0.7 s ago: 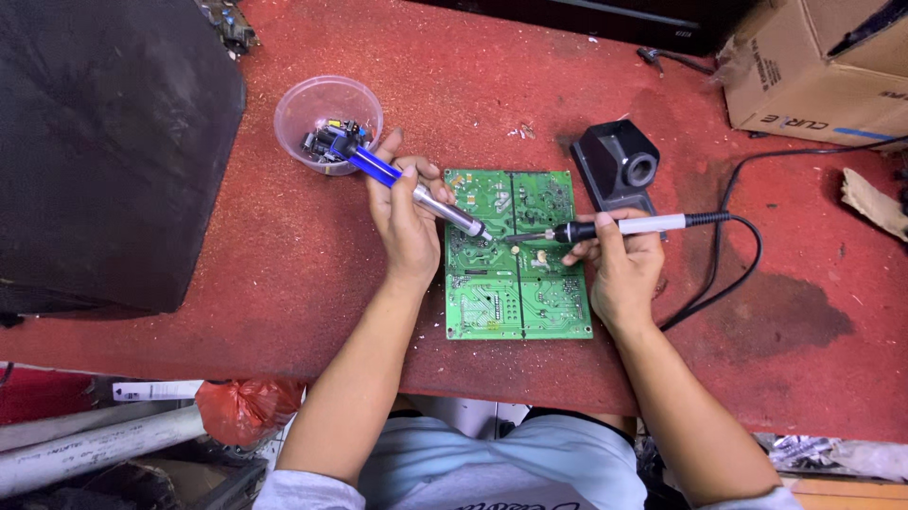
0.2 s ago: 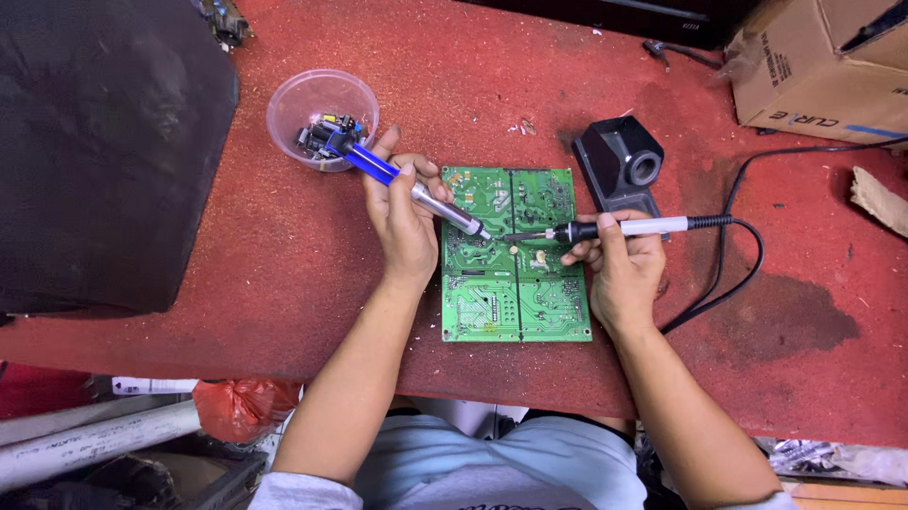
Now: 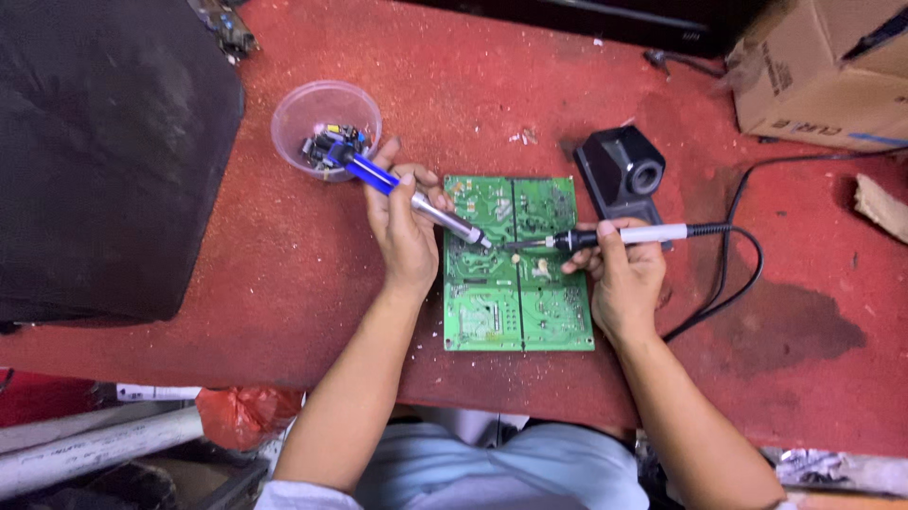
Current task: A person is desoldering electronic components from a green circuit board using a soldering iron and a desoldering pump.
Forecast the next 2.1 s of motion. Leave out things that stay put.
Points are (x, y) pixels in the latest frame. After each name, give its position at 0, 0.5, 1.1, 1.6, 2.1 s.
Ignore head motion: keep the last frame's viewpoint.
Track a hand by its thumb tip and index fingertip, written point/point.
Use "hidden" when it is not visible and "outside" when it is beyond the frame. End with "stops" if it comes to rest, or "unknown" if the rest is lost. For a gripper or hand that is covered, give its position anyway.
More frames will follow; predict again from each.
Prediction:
blue and silver desoldering pump: (410, 197) (413, 198) (416, 198) (416, 198) (383, 224)
white and black soldering iron: (613, 237) (615, 240) (608, 268) stops
left hand: (408, 178)/(394, 144) (412, 179)/(397, 145) (416, 180)/(401, 145) (410, 179)/(398, 144) (274, 193)/(368, 230)
right hand: (607, 224)/(610, 223) (606, 229)/(612, 227) (587, 258)/(605, 255) stops

